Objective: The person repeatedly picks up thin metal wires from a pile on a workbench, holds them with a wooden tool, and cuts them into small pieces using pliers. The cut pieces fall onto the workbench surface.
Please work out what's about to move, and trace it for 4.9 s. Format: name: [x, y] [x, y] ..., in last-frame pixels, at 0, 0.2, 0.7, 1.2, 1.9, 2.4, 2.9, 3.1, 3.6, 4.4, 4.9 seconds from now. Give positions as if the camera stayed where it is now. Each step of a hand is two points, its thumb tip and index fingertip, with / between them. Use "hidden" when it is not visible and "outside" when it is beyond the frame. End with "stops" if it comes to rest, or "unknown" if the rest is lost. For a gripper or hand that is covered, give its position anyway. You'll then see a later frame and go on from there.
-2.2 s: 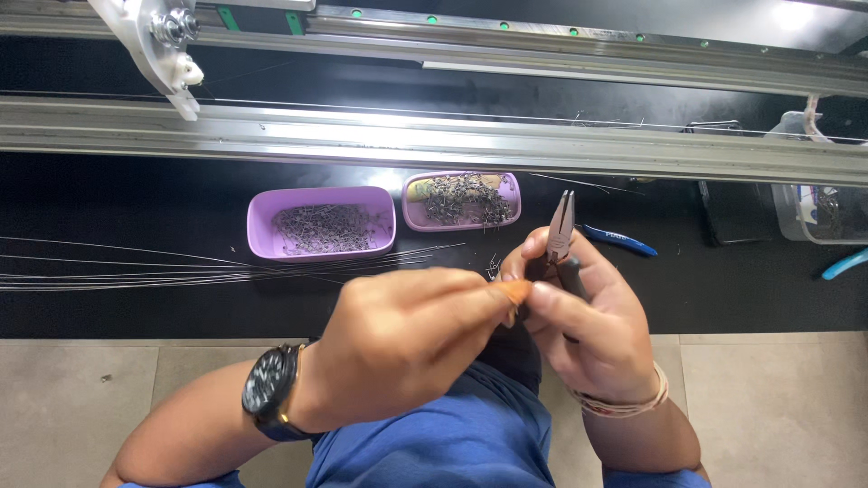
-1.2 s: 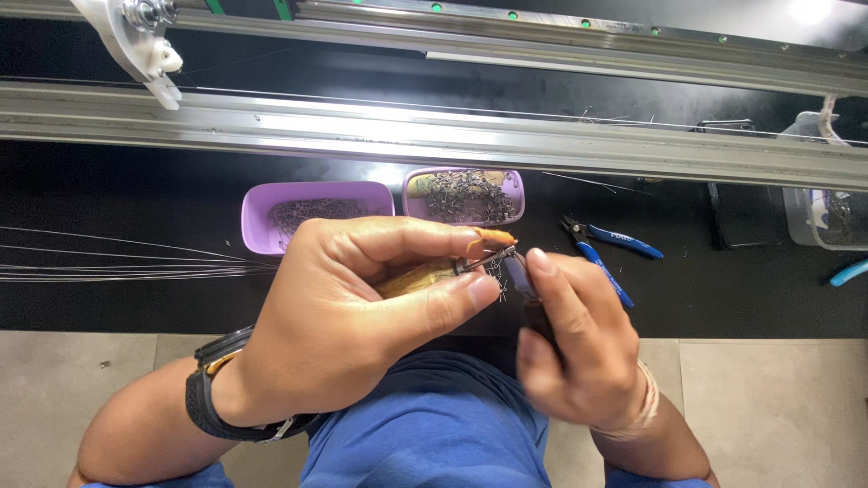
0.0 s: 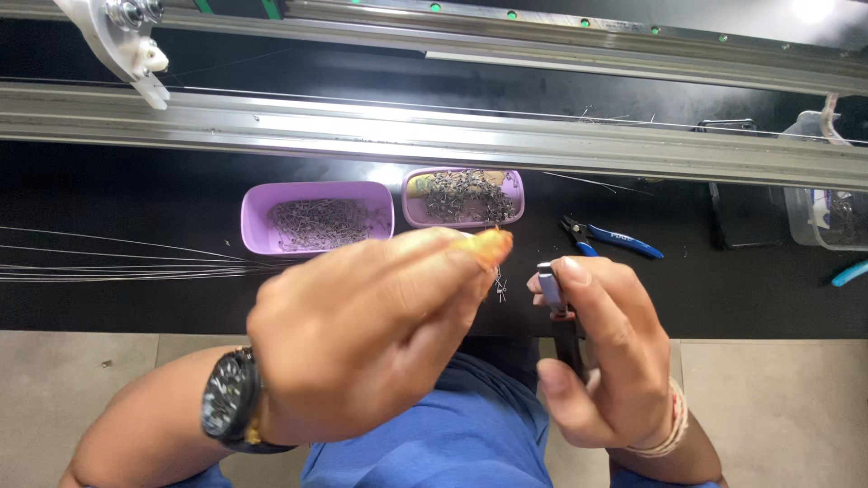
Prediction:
black-handled flat-nose pliers: [559, 308] [538, 311] [532, 317] [545, 322] [532, 332] [587, 338] [517, 383] [498, 382] [605, 270] [627, 262] [630, 341]
wooden-handled tool with metal pin: [438, 284] [447, 282] [421, 298] [421, 285] [400, 305] [386, 319] [371, 293] [366, 283] [352, 259] [409, 262] hidden
blue-handled wire cutters: [587, 236] [587, 236] [587, 236] [587, 236] [587, 236] [587, 236] [587, 236] [587, 236] [587, 236] [611, 256] [608, 297]
small coiled wire piece: [504, 253] [503, 246] [503, 265] [504, 263] [476, 298] [457, 322] [405, 408] [406, 412] [438, 342] [480, 251] [520, 287]
left hand: [469, 272]/[485, 240] [473, 292]/[501, 272] [488, 293]/[456, 207] [483, 302]/[496, 257] [486, 306]/[491, 286] [470, 330]/[449, 297] [410, 434]/[416, 387] [412, 435]/[408, 388] [438, 296]/[435, 250] [469, 266]/[477, 247] [511, 298]/[519, 283]
right hand: [547, 369]/[563, 271] [536, 355]/[555, 279] [534, 352]/[553, 281] [557, 373]/[548, 281] [552, 365]/[535, 290] [604, 381]/[584, 304] [518, 376]/[485, 379] [495, 375]/[468, 383] [595, 293]/[594, 246] [619, 281]/[635, 261] [630, 339]/[646, 301]

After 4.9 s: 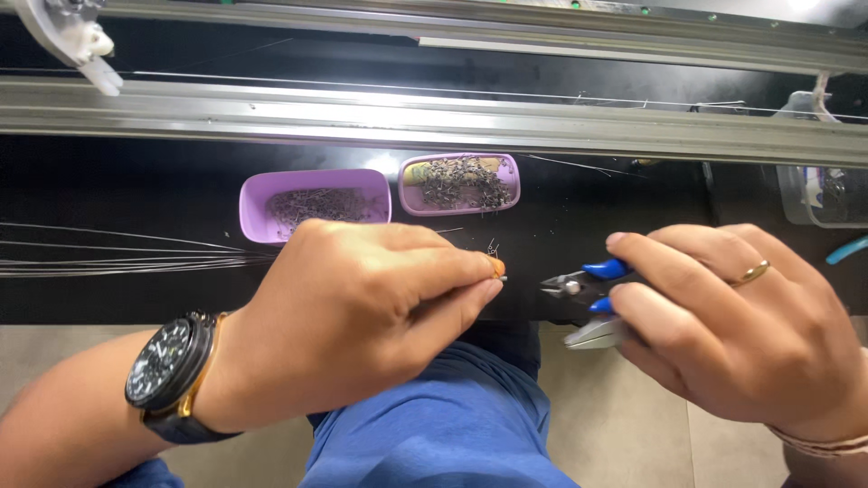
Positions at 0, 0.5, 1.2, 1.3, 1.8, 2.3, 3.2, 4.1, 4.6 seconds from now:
black-handled flat-nose pliers: [613, 329] [570, 331] [561, 337] [556, 337] [612, 285] [574, 262] [549, 268] [590, 324] [590, 318]
wooden-handled tool with metal pin: hidden hidden hidden hidden [417, 291] hidden hidden [467, 299] [447, 290]
blue-handled wire cutters: [591, 286] [549, 285] [546, 291] [544, 291] [601, 248] [596, 241] [587, 229] stops
small coiled wire piece: hidden hidden hidden hidden hidden hidden hidden [523, 255] [505, 251]
left hand: [490, 290]/[499, 274] [491, 294]/[494, 283] [490, 297]/[493, 290] [488, 296]/[488, 292] [471, 294]/[481, 287] [272, 221]/[279, 197] [298, 227]/[299, 201] [511, 294]/[519, 249] [496, 284]/[506, 239]
right hand: [613, 327]/[629, 289] [587, 300]/[594, 296] [584, 296]/[588, 300] [575, 296]/[588, 304] [604, 288]/[628, 269] [577, 256]/[577, 239] [538, 277]/[526, 272] [541, 278]/[585, 298] [527, 292]/[566, 291]

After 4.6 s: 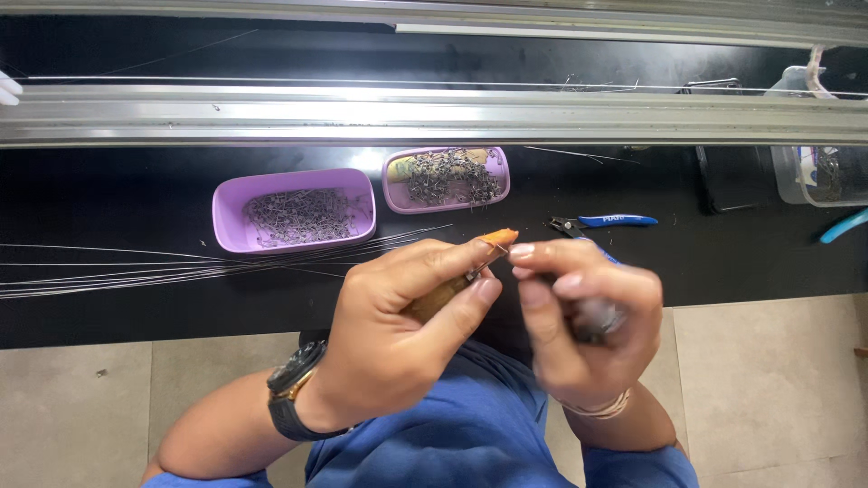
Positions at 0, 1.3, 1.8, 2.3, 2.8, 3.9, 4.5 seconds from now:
black-handled flat-nose pliers: [591, 317] [604, 349] [569, 242] [514, 282] [531, 298] [508, 294] [517, 303]
wooden-handled tool with metal pin: [439, 294] [451, 311] [412, 284] [386, 285] [383, 286] [404, 280] [372, 284]
small coiled wire piece: [499, 249] [524, 269] [486, 254] [480, 251] [471, 256] [465, 239] [461, 253]
left hand: [491, 286]/[500, 237] [507, 314]/[523, 255] [471, 293]/[473, 250] [453, 295]/[460, 255] [447, 300]/[458, 259] [422, 303]/[460, 270] [437, 293]/[454, 253]
right hand: [524, 291]/[565, 291] [539, 283]/[595, 322] [591, 310]/[557, 248] [519, 328]/[528, 247] [548, 365]/[511, 260] [507, 339]/[518, 258] [533, 368]/[506, 257]

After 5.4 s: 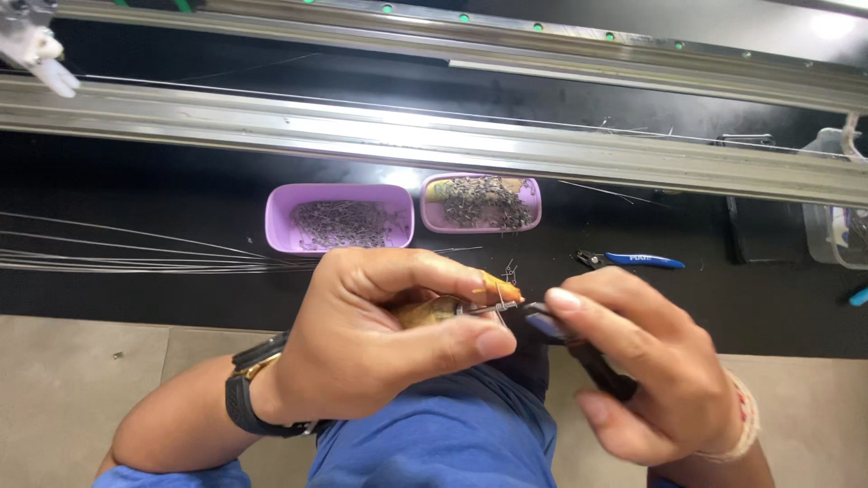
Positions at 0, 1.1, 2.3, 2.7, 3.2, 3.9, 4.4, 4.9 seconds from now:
black-handled flat-nose pliers: [566, 333] [500, 412] [509, 299] [654, 254] [681, 321] [612, 372] [597, 371] [619, 270]
wooden-handled tool with metal pin: [427, 313] hidden [398, 269] [398, 263] [453, 320] hidden hidden hidden
blue-handled wire cutters: [606, 263] [606, 263] [606, 263] [611, 268] [648, 290] [584, 318] [585, 322] [605, 257]
small coiled wire piece: [503, 306] [398, 436] [475, 255] [469, 247] [536, 296] [537, 317] [534, 315] hidden
left hand: [496, 341]/[492, 294] [390, 457]/[402, 419] [462, 278]/[476, 248] [461, 273]/[468, 244] [521, 307]/[529, 291] [526, 319]/[532, 304] [525, 319]/[531, 308] [346, 221]/[355, 212]
right hand: [591, 409]/[560, 309] [502, 386]/[456, 403] [518, 342]/[509, 267] [646, 267]/[645, 248] [660, 314]/[683, 294] [619, 346]/[634, 335] [613, 335]/[628, 336] [610, 281]/[630, 269]

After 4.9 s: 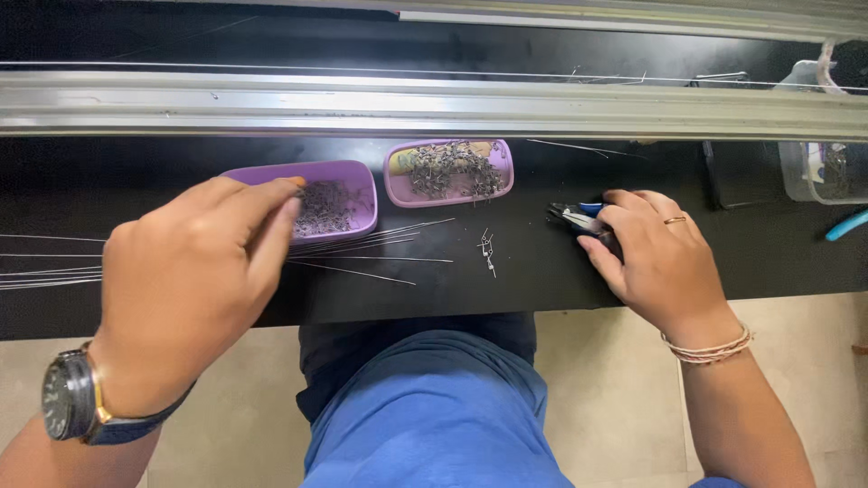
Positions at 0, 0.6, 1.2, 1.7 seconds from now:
black-handled flat-nose pliers: [594, 226] [495, 264] [580, 266] [644, 323]
wooden-handled tool with metal pin: hidden hidden [283, 215] [450, 331]
small coiled wire piece: [491, 268] [512, 262] [537, 254] [532, 283]
left hand: [293, 202]/[303, 191] [282, 222]/[283, 195] [294, 220]/[284, 203] [505, 329]/[516, 281]
right hand: [586, 239]/[605, 224] [502, 273]/[494, 263] [539, 262]/[566, 254] [549, 290]/[621, 294]

